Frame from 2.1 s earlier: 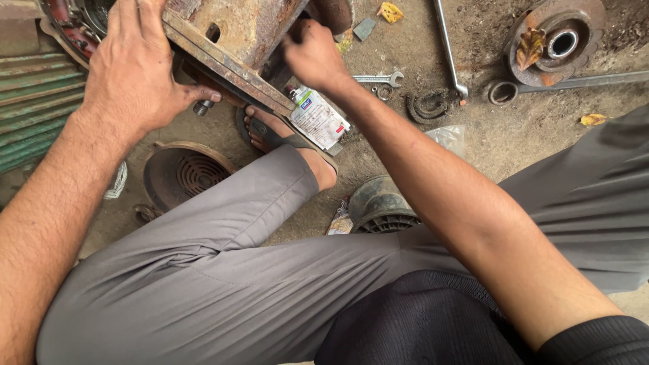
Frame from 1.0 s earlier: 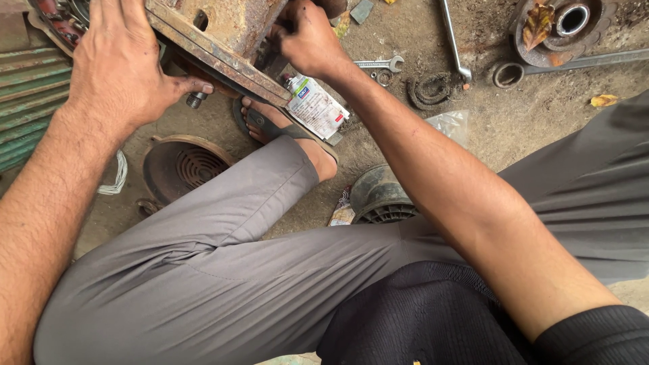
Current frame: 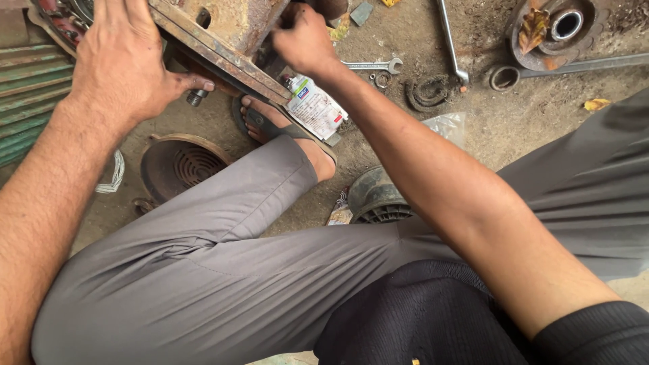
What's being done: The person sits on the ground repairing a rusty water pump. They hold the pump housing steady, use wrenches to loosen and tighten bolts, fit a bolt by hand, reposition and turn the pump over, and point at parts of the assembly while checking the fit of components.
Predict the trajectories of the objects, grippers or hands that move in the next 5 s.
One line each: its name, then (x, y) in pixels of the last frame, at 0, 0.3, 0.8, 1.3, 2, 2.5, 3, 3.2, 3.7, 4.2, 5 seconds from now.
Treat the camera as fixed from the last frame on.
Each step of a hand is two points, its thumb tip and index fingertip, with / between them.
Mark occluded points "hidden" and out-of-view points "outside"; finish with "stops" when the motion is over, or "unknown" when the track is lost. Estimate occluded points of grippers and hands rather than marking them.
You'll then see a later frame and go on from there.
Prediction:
rusty pump housing with rotor: (233, 18) (219, 19) (216, 16) (217, 11) (227, 10) (213, 18) (212, 10) outside outside outside outside
hex nut: hidden hidden hidden hidden hidden (264, 17) (297, 3) outside hidden hidden hidden
left hand: (205, 84)/outside (192, 82)/outside (190, 78)/outside (184, 78)/outside (202, 76)/outside (187, 78)/outside (188, 75)/outside (184, 55)/outside (133, 28)/outside (99, 13)/outside outside
right hand: (274, 22)/(278, 20) (260, 20)/(258, 28) (266, 14)/(261, 15) (256, 12)/(255, 8) (274, 9)/(269, 22) (279, 15)/(272, 17) outside/(286, 7) outside unknown

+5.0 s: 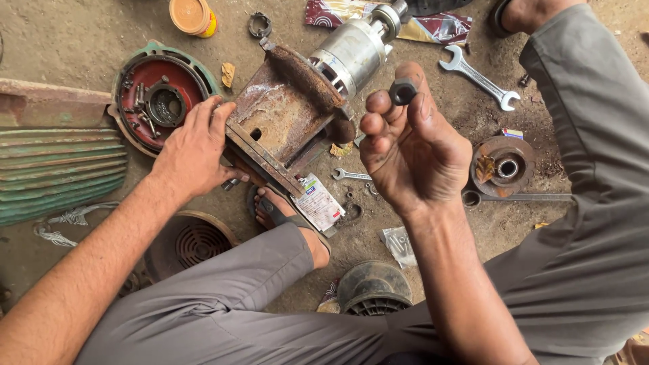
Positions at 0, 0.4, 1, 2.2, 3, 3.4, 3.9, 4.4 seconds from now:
rusty pump housing with rotor: (291, 103) (290, 102) (287, 99) (285, 140) (300, 146) (296, 138) (308, 109) (322, 106)
left hand: (241, 176)/(228, 102) (241, 175)/(229, 101) (242, 170)/(227, 95) (252, 181)/(230, 114) (264, 187)/(255, 119) (262, 186)/(247, 118) (267, 179)/(252, 105) (278, 173)/(270, 100)
right hand: (426, 108)/(412, 96) (423, 100)/(414, 97) (312, 151)/(313, 150) (301, 149)/(300, 145) (310, 149)/(313, 146) (312, 151)/(316, 147) (319, 143)/(320, 127) (329, 142)/(324, 141)

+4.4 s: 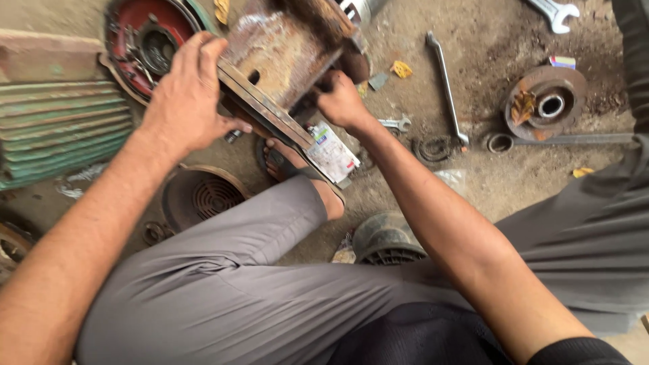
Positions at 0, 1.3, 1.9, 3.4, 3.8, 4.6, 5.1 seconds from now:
rusty pump housing with rotor: (287, 45) (291, 84) (303, 86) (296, 84) (309, 42) (300, 84) (334, 25)
left hand: (244, 130)/(219, 40) (254, 136)/(227, 55) (266, 137)/(247, 56) (258, 135)/(234, 55) (268, 131)/(244, 39) (251, 168)/(221, 80) (290, 131)/(277, 50)
right hand: (306, 90)/(301, 88) (311, 97)/(306, 91) (323, 87)/(322, 80) (316, 94)/(311, 85) (323, 88)/(324, 81) (308, 120)/(310, 106) (360, 73)/(357, 55)

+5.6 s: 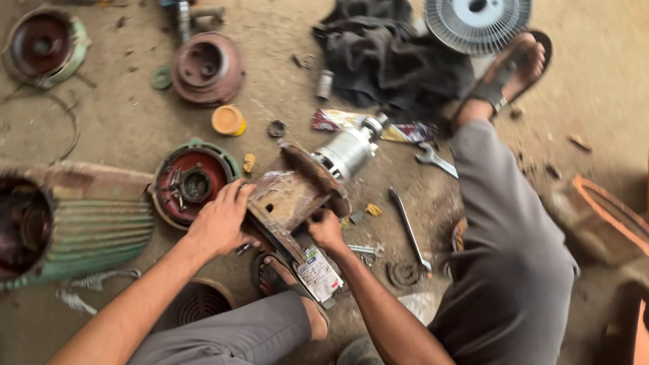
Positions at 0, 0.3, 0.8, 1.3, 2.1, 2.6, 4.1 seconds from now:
rusty pump housing with rotor: (302, 188) (274, 179) (251, 181) (251, 192) (258, 204) (267, 183) (275, 175)
left hand: (255, 244)/(250, 182) (229, 237)/(221, 175) (211, 238)/(202, 172) (208, 253)/(197, 187) (221, 244)/(208, 181) (222, 241)/(217, 177) (227, 235)/(220, 169)
right hand: (302, 212)/(305, 215) (280, 207)/(281, 202) (266, 204)/(266, 205) (263, 220)/(261, 218) (269, 215)/(266, 217) (274, 209)/(275, 204) (280, 204)/(282, 201)

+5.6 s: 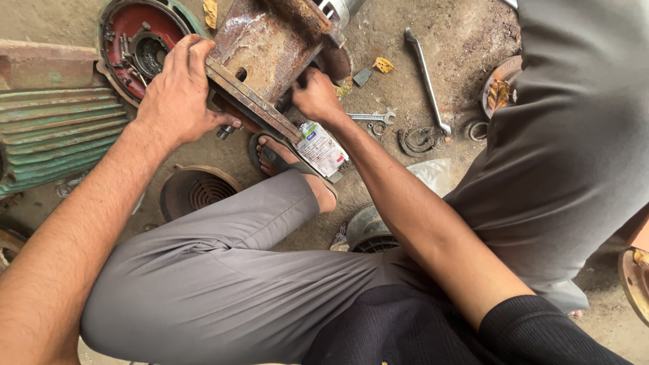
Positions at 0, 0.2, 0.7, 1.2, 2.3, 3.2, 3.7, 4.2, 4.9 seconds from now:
rusty pump housing with rotor: (272, 41) (274, 39) (273, 45) (268, 41) (251, 68) (249, 59) (242, 58) (238, 63) (232, 70)
offset ring spanner: (427, 81) (427, 81) (427, 81) (427, 81) (366, 130) (321, 104) (317, 107) (316, 103) (313, 96)
left hand: (235, 123)/(208, 40) (234, 126)/(206, 39) (232, 120)/(205, 36) (229, 126)/(202, 44) (210, 134)/(182, 62) (205, 121)/(183, 42) (199, 123)/(175, 44) stops
right hand: (291, 81)/(301, 77) (288, 79)/(297, 77) (288, 78)/(293, 66) (292, 89)/(293, 86) (355, 139)/(354, 128) (318, 112)/(301, 87) (313, 113)/(303, 98) (309, 102)/(303, 98) (305, 102)/(300, 94)

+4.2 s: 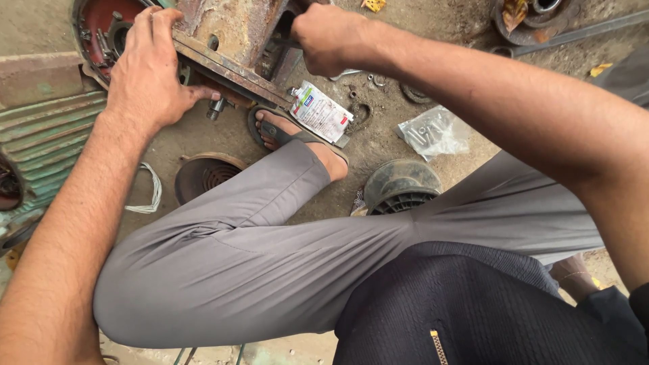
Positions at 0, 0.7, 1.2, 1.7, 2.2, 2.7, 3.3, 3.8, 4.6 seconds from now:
rusty pump housing with rotor: (241, 22) (237, 31) (239, 23) (240, 31) (236, 28) (239, 35) (254, 51) outside outside
offset ring spanner: (328, 56) (324, 49) (326, 55) (326, 53) (367, 46) (403, 39) (413, 44) stops
left hand: (214, 97)/(175, 13) (212, 96)/(172, 11) (213, 94)/(174, 11) (216, 95)/(169, 3) (213, 94)/(167, 2) (211, 94)/(161, 15) (213, 122)/(178, 52) (212, 88)/outside (208, 81)/outside
right hand: (322, 52)/(315, 50) (318, 53)/(311, 46) (327, 62)/(311, 44) (328, 62)/(314, 46) (322, 44)/(316, 43) (393, 47)/(384, 45) (333, 101)/(318, 79) (299, 63)/(288, 54) (314, 52)/(299, 46)

